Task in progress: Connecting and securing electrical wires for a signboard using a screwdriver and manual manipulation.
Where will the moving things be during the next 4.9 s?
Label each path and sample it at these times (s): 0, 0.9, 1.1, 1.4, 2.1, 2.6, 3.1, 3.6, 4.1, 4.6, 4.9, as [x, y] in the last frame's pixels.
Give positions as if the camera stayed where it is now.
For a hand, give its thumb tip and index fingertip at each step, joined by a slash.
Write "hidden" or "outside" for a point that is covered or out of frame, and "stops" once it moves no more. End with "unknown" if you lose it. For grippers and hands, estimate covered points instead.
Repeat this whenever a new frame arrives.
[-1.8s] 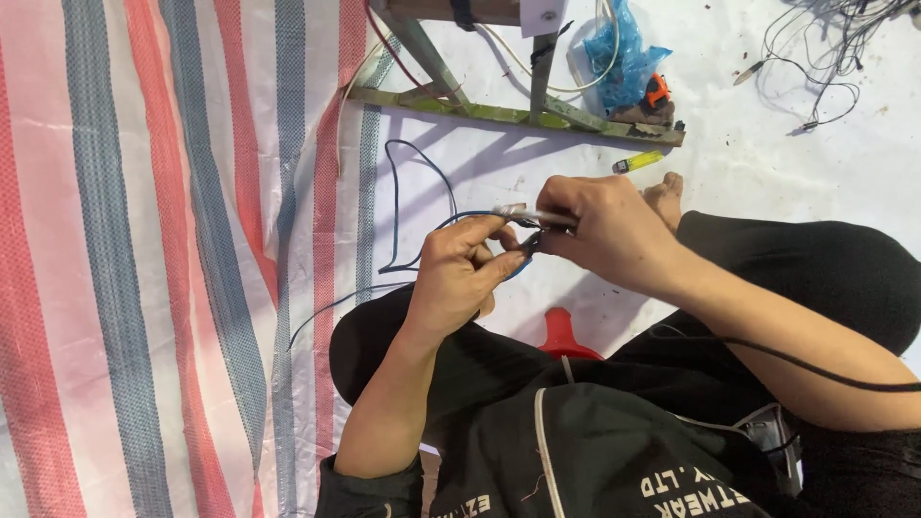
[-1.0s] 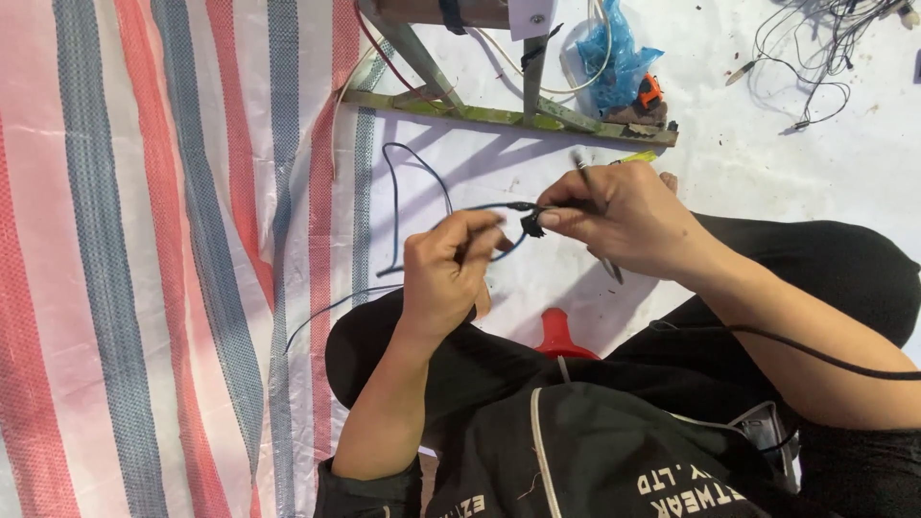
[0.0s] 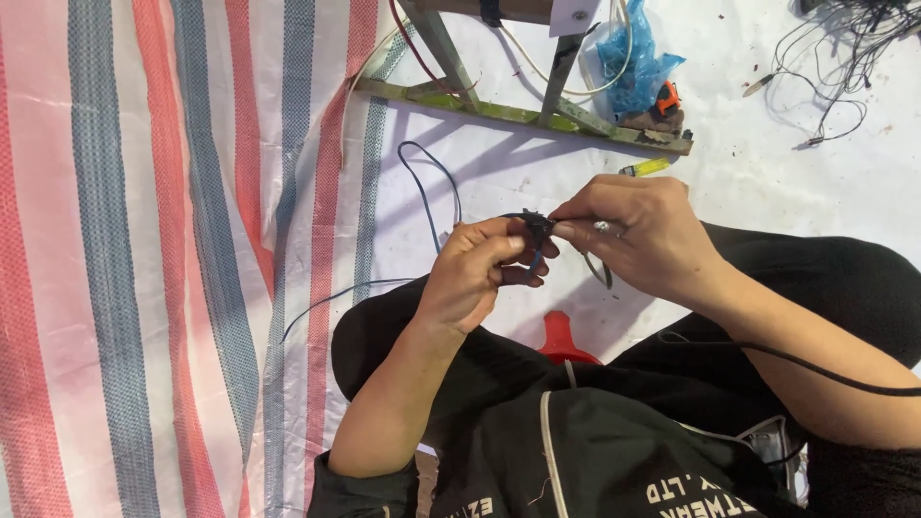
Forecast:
blue-handled screwdriver: [612, 229] [576, 192] [595, 180] [583, 187] [592, 174] [593, 188] [573, 219] [603, 197] [623, 181] stops
blue wire with black plug lead: [504, 216] [473, 198] [474, 192] [471, 191] [484, 199] [485, 214] [504, 212] [481, 197] [498, 191] [508, 193] [506, 192]
black electrical tape strip: [535, 227] [514, 208] [515, 225] [546, 238] [547, 225] [539, 240] [540, 246] [531, 234] [544, 206] [542, 212] [548, 213]
left hand: [519, 243]/[536, 240] [517, 209]/[515, 229] [519, 226]/[520, 247] [543, 241]/[551, 243] [503, 219]/[527, 226] [522, 260]/[528, 235] [514, 254]/[535, 229] [534, 251]/[527, 205] [538, 224]/[538, 180] [534, 209]/[550, 182] [542, 218]/[540, 204]
right hand: [559, 226]/[556, 219] [534, 206]/[533, 201] [535, 195]/[542, 225] [530, 209]/[541, 237] [531, 204]/[536, 207] [543, 258]/[536, 229] [551, 248]/[544, 172] [538, 255]/[543, 188] [561, 191]/[559, 189] [554, 215]/[549, 207] [557, 196]/[550, 197]

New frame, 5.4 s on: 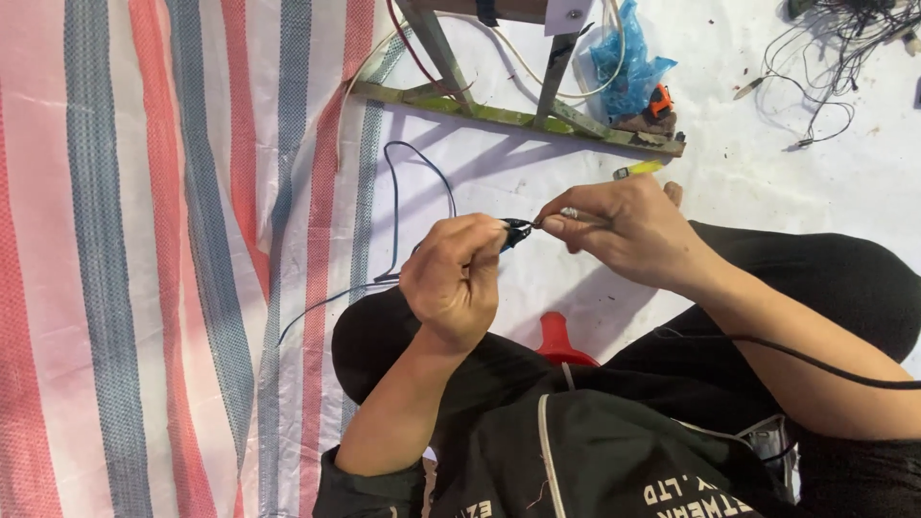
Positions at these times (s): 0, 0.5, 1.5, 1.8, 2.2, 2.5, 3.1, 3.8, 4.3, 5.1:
blue-handled screwdriver: [590, 219] [578, 242] [606, 234] [631, 297] [605, 346] [585, 330] [672, 220] [611, 173] [585, 221] [637, 177]
blue wire with black plug lead: [507, 222] [453, 196] [507, 183] [507, 172] [499, 157] [432, 152] [451, 158] [493, 192] [510, 196] [506, 200]
black electrical tape strip: [514, 233] [522, 256] [534, 229] [553, 233] [540, 259] [513, 241] [523, 213] [563, 224] [542, 219] [542, 243]
left hand: [500, 225]/[502, 225] [530, 229]/[527, 207] [531, 199]/[541, 192] [537, 192]/[542, 184] [525, 176]/[527, 176] [494, 175]/[496, 170] [502, 188]/[507, 182] [563, 255]/[552, 215] [527, 213]/[545, 227] [530, 264]/[533, 213]
right hand: [548, 224]/[541, 223] [527, 251]/[531, 243] [540, 217]/[546, 224] [564, 227]/[558, 237] [572, 298]/[556, 287] [547, 262]/[544, 261] [594, 188]/[579, 175] [556, 244]/[568, 228] [553, 213]/[564, 203] [557, 226]/[562, 233]

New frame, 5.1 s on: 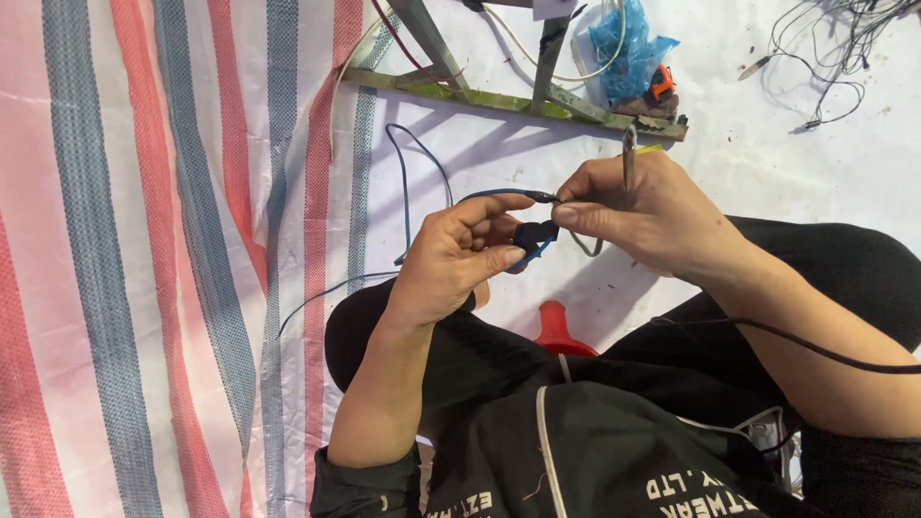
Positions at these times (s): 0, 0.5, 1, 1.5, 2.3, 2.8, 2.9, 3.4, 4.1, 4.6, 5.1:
blue-handled screwdriver: [629, 165] [619, 164] [628, 158] [618, 163] [584, 193] [561, 226] [562, 227] [661, 150] [718, 171] [609, 325] [597, 335]
blue wire with black plug lead: [497, 191] [486, 191] [489, 179] [497, 192] [495, 196] [506, 202] [507, 200] [494, 191] [502, 185] [472, 164] [449, 158]
black electrical tape strip: [534, 235] [533, 227] [525, 214] [526, 230] [513, 222] [535, 203] [540, 199] [563, 179] [575, 182] [537, 234] [520, 250]
left hand: [522, 256]/[525, 204] [507, 236]/[510, 173] [493, 223]/[515, 169] [507, 273]/[512, 200] [482, 209]/[488, 210] [524, 221]/[533, 223] [516, 215]/[521, 200] [523, 229]/[529, 224] [535, 217]/[548, 214] [506, 184]/[518, 164] [472, 170]/[488, 149]
right hand: [548, 217]/[553, 224] [545, 218]/[554, 230] [553, 209]/[562, 218] [552, 213]/[561, 224] [544, 208]/[562, 234] [528, 231]/[523, 218] [527, 227]/[520, 216] [565, 174]/[573, 178] [597, 189]/[611, 180] [553, 267]/[554, 274] [549, 285]/[547, 291]

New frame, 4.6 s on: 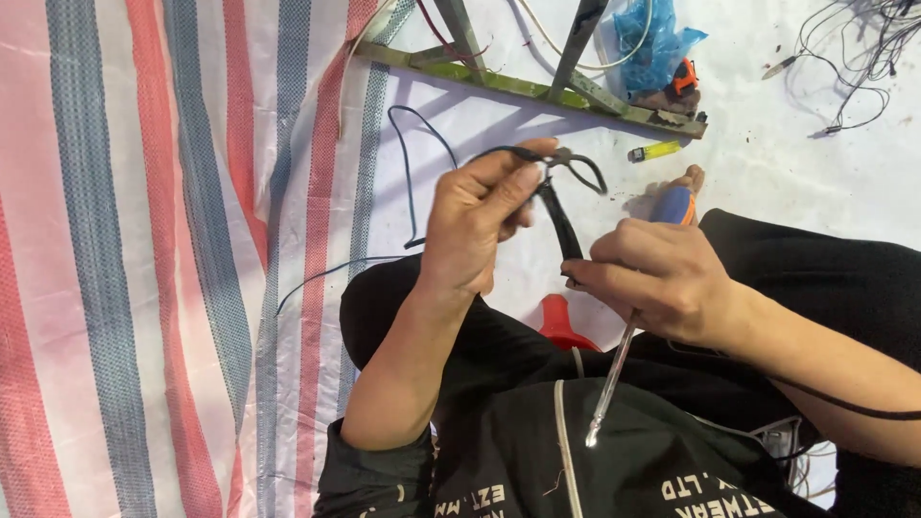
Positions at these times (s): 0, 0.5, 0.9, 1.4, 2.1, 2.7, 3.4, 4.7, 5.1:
blue-handled screwdriver: [632, 325] [618, 335] [586, 302] [644, 199] [637, 211] [663, 188] [619, 176] [588, 268] [574, 263]
blue wire with black plug lead: [497, 150] [475, 142] [420, 111] [501, 180] [498, 189] [504, 184] [504, 191] [508, 196] [504, 188]
black electrical tape strip: [561, 227] [542, 242] [437, 145] [544, 228] [536, 225] [542, 217] [544, 230] [552, 230] [548, 221]
left hand: [531, 173]/[544, 152] [498, 155]/[515, 134] [396, 116]/[411, 84] [548, 243]/[550, 211] [541, 231]/[544, 232] [545, 228]/[553, 221] [540, 234]/[549, 233] [541, 241]/[549, 242] [541, 239]/[543, 241]
right hand: [576, 262]/[576, 270] [571, 281]/[566, 287] [560, 264]/[544, 236] [562, 219]/[553, 219] [576, 205]/[574, 185] [570, 203]/[565, 199] [559, 207]/[551, 210] [566, 206]/[579, 226] [572, 202]/[578, 209]

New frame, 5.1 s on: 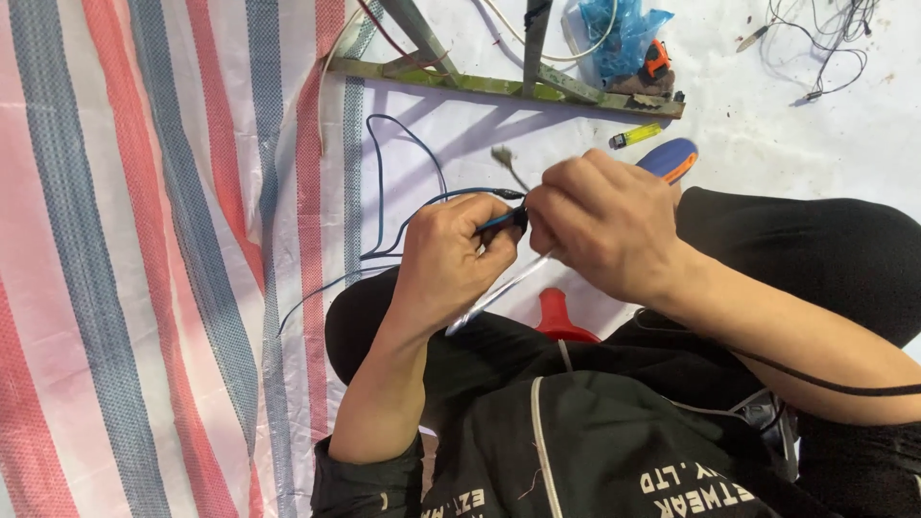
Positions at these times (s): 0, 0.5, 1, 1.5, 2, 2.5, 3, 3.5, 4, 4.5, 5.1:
blue-handled screwdriver: [544, 259] [614, 147] [593, 221] [595, 250] [600, 186] [589, 226] [605, 156] [614, 117] [597, 161] [612, 158] [640, 122]
blue wire with black plug lead: [468, 190] [470, 192] [470, 196] [471, 187] [473, 193] [489, 197] [482, 185] [499, 170] [484, 164] [488, 163] [497, 149]
black electrical tape strip: [515, 219] [511, 225] [517, 224] [515, 214] [524, 219] [542, 218] [536, 209] [541, 219] [523, 213] [521, 200] [542, 215]
left hand: [510, 237]/[513, 239] [500, 245]/[513, 245] [509, 236]/[518, 238] [518, 239]/[521, 224] [527, 229]/[529, 225] [534, 239]/[533, 245] [525, 226]/[529, 221] [535, 247]/[527, 242] [528, 222]/[532, 216] [531, 213]/[530, 207] [552, 233]/[529, 164]
right hand: [536, 197]/[543, 204] [541, 207]/[535, 203] [524, 221]/[530, 219] [526, 218]/[530, 198] [536, 207]/[537, 211] [565, 179]/[571, 176] [549, 205]/[550, 195] [575, 182]/[571, 155] [546, 207]/[543, 203] [545, 197]/[546, 202] [569, 155]/[572, 136]

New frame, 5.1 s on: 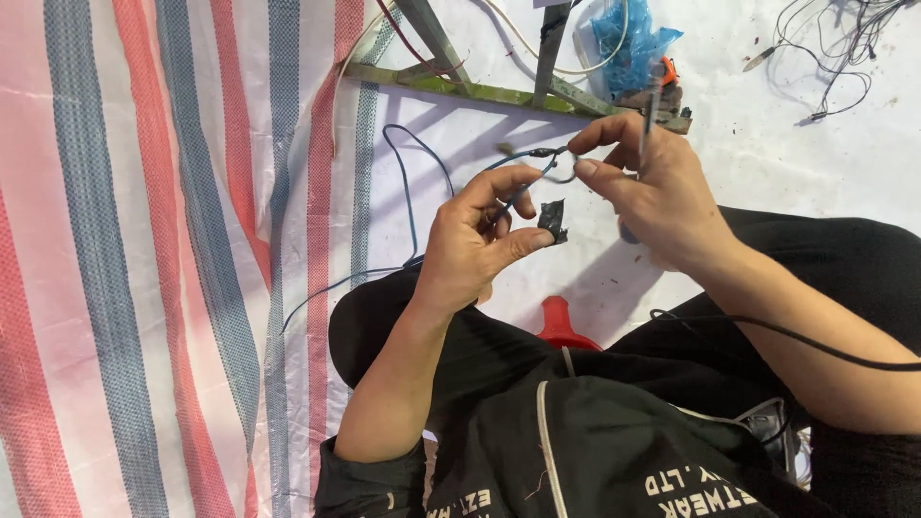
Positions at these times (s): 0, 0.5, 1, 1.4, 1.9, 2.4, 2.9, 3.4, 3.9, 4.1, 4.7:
blue-handled screwdriver: [645, 137] [658, 123] [602, 156] [584, 181] [588, 200] [612, 183] [621, 199] [589, 264] [628, 223] [621, 220] [611, 205]
blue wire with black plug lead: [507, 160] [509, 149] [509, 183] [495, 210] [501, 219] [517, 211] [528, 227] [531, 227] [524, 228] [536, 224] [533, 252]
black electrical tape strip: [551, 222] [549, 217] [467, 176] [483, 89] outside stops
left hand: [559, 241]/[537, 175] [552, 235]/[518, 225] [482, 179]/[475, 169] outside [483, 32]/outside [527, 219]/[535, 203] [522, 217]/[530, 232] [520, 227]/[528, 243] [529, 225]/[535, 218] [527, 215]/[536, 218] [527, 250]/[533, 266]
right hand: [576, 166]/[579, 149] [585, 158]/[579, 146] [565, 197]/[561, 197] [559, 219]/[562, 219] [566, 226]/[568, 229] [559, 214]/[563, 222] [557, 245]/[558, 238] [558, 206]/[557, 203] [558, 237]/[548, 229] [553, 244]/[551, 231] [553, 254]/[548, 248]

